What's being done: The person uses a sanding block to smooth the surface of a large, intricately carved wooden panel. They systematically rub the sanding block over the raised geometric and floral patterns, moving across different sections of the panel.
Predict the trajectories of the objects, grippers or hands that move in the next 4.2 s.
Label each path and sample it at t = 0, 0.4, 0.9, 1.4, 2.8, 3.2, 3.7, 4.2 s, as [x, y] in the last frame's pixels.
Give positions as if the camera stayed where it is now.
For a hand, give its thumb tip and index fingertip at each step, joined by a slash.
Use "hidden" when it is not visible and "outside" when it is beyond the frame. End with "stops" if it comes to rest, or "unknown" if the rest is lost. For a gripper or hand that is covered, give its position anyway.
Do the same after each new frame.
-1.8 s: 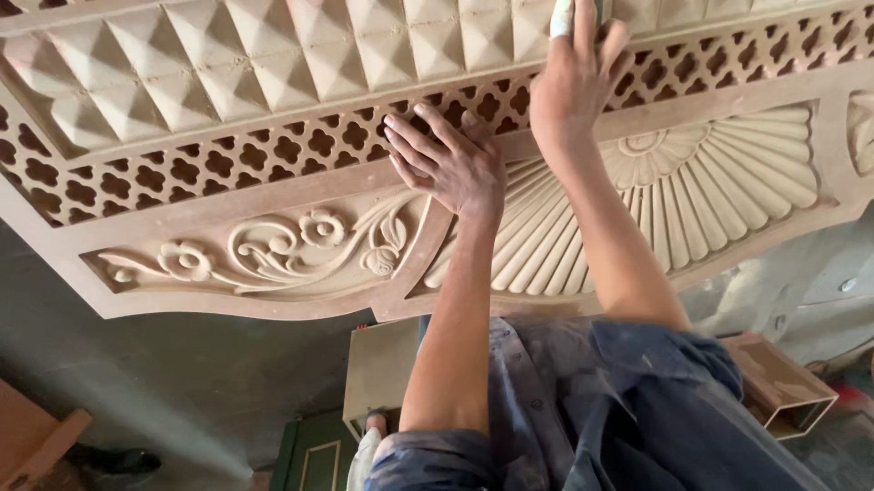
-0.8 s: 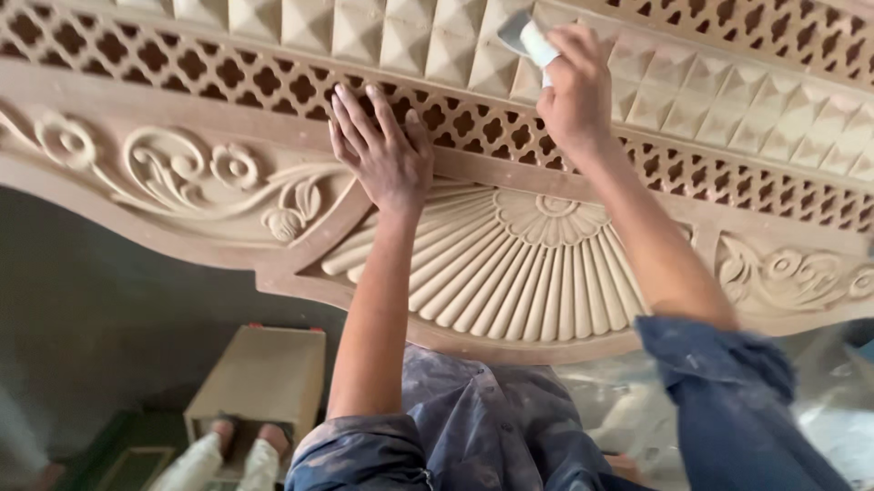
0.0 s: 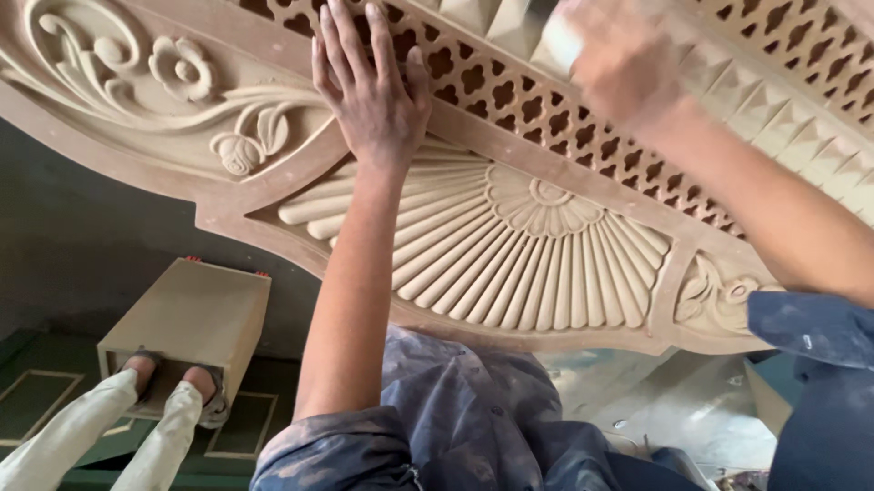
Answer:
gray sanding block: [541, 11] [537, 29] [555, 16] [513, 23] hidden [549, 58] [503, 36] outside
left hand: [406, 45]/[367, 0] [407, 42]/outside [484, 77]/[479, 11] [471, 78]/[469, 14] [476, 67]/[462, 13] [475, 65]/[460, 10] [520, 37]/[509, 51] outside
right hand: [561, 45]/[559, 46] [565, 52]/[562, 58] [586, 45]/[572, 50] [563, 51]/[537, 47] [552, 46]/[544, 41] [573, 84]/[561, 52] [491, 106]/[509, 55] [546, 52]/[615, 12]

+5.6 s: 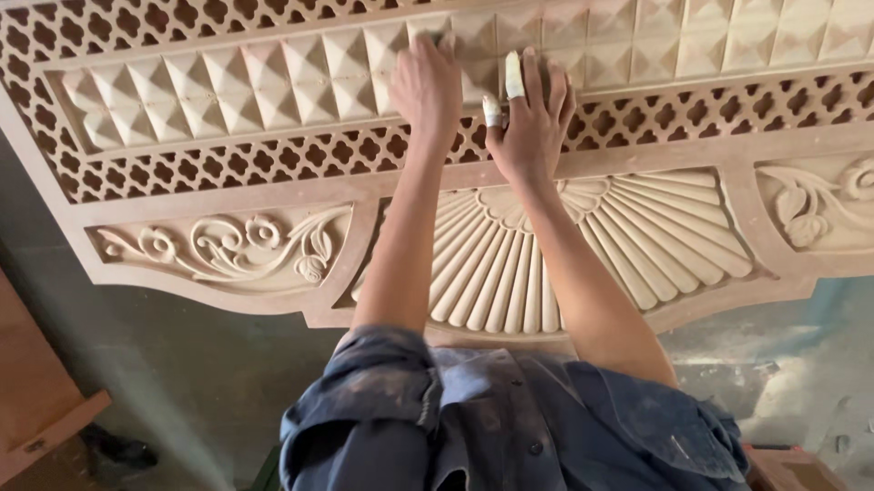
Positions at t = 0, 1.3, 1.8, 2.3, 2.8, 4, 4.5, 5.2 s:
gray sanding block: [437, 40] [471, 18] [461, 51] [467, 28] [459, 26] [465, 89] [470, 49] [473, 50]
left hand: [452, 29]/[433, 51] outside/[460, 26] [481, 14]/[465, 42] [478, 15]/[461, 34] [470, 6]/[448, 21] [479, 70]/[465, 79] [485, 66]/[455, 73] [485, 53]/[464, 64]
right hand: [492, 102]/[512, 59] [477, 98]/[519, 36] [500, 77]/[537, 20] [485, 80]/[524, 28] [502, 91]/[533, 36] [507, 78]/[537, 38] [513, 96]/[548, 48] [511, 96]/[551, 54]

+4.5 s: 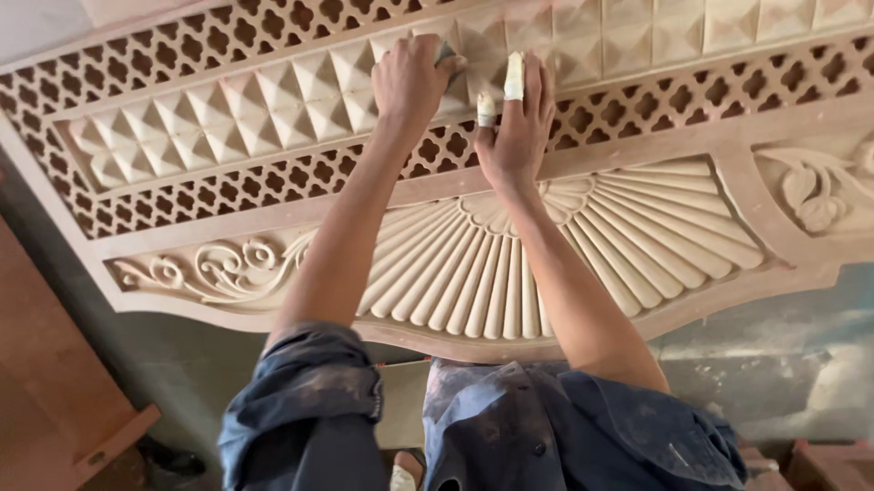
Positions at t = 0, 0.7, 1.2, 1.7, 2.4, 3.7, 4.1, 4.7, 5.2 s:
gray sanding block: [445, 56] [450, 56] [466, 60] [449, 40] [454, 38] [481, 18] [486, 44] [484, 30] [496, 81]
left hand: [463, 71]/[434, 81] [462, 57]/[442, 71] [465, 67]/[454, 56] [464, 45]/[441, 52] [461, 24]/[447, 33] [491, 59]/[466, 6] [484, 78]/[470, 7] [496, 53]/outside [510, 108]/[485, 59]
right hand: [491, 99]/[521, 46] [491, 98]/[526, 52] [492, 99]/[535, 53] [489, 97]/[530, 57] [490, 97]/[527, 56] [560, 64]/[599, 16] [545, 70]/[579, 26] stops

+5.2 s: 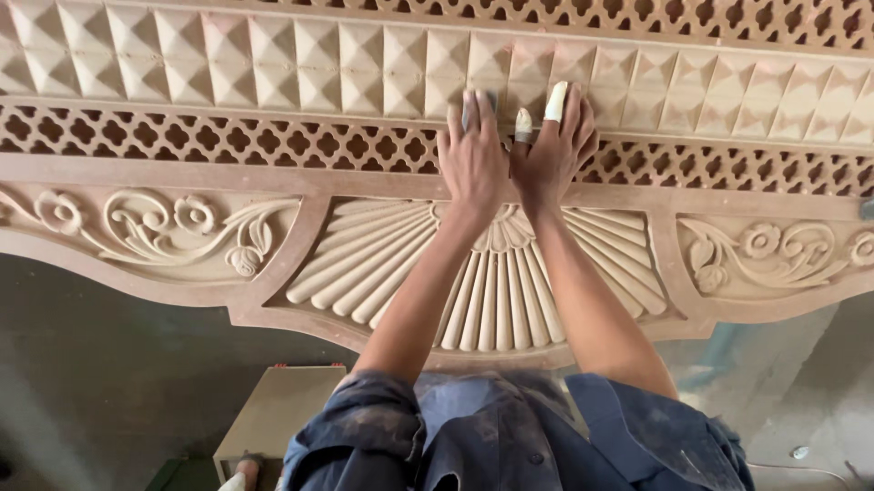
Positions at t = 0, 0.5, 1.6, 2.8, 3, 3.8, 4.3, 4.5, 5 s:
gray sanding block: [481, 105] [480, 112] [463, 94] [478, 103] [476, 106] [481, 116] [476, 100] [474, 94] [469, 77]
left hand: [487, 133]/[476, 82] [479, 135]/[472, 85] [438, 128]/[471, 82] [458, 100]/[502, 101] [458, 105]/[487, 103] [456, 118]/[491, 112] [446, 120]/[467, 116] [454, 114]/[468, 109] [457, 102]/[481, 109]
right hand: [526, 112]/[565, 81] [526, 113]/[563, 82] [542, 117]/[568, 91] [527, 133]/[552, 103] [524, 143]/[550, 104] [505, 126]/[545, 101] [497, 133]/[543, 100] stops

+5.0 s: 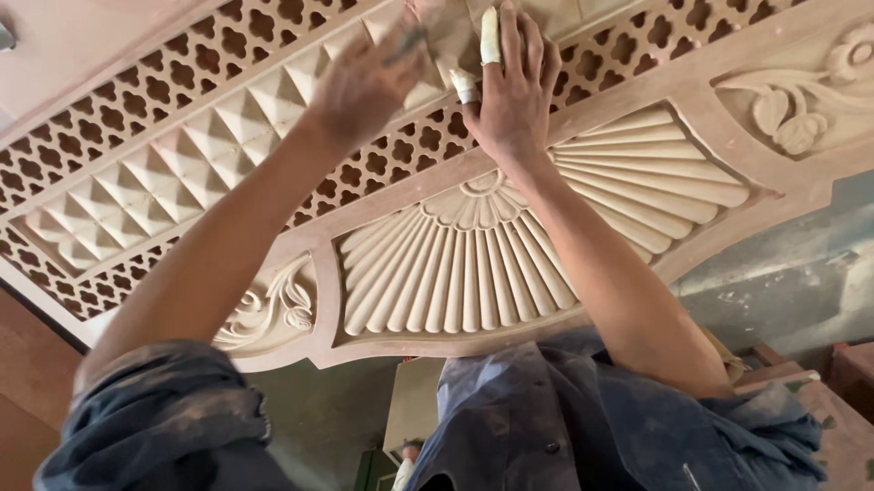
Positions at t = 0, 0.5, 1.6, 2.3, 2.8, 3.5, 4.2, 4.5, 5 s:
gray sanding block: [406, 45] [408, 37] [384, 23] [392, 32] [396, 35] [421, 18] [433, 24] [439, 27] [448, 32]
left hand: [408, 77]/[435, 69] [395, 66]/[429, 39] [381, 38]/[410, 32] [383, 55]/[419, 39] [366, 59]/[414, 36] [392, 66]/[423, 10] [444, 57]/outside [446, 42]/outside [428, 57]/outside
right hand: [463, 83]/[491, 15] [468, 84]/[492, 16] [462, 89]/[491, 24] [471, 86]/[493, 25] [473, 81]/[496, 27] [468, 75]/[489, 30] [487, 44]/outside [487, 49]/outside [497, 29]/outside

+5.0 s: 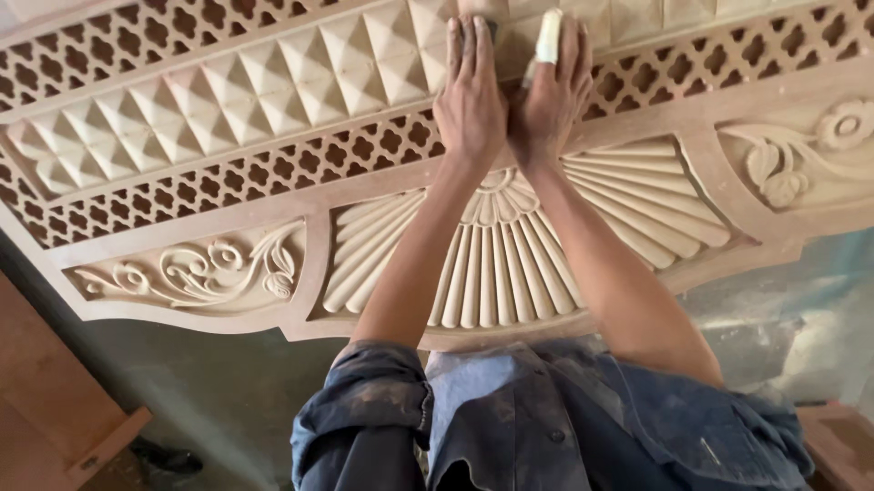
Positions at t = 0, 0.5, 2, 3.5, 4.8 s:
gray sanding block: [485, 31] [481, 5] outside [507, 34] outside
left hand: [460, 52]/outside [466, 38]/outside [469, 85]/[435, 85] [475, 83]/[443, 80] [479, 77]/[447, 76]
right hand: [530, 39]/outside [522, 54]/outside [526, 12]/[508, 12] [527, 20]/[512, 35] [522, 9]/[498, 21]

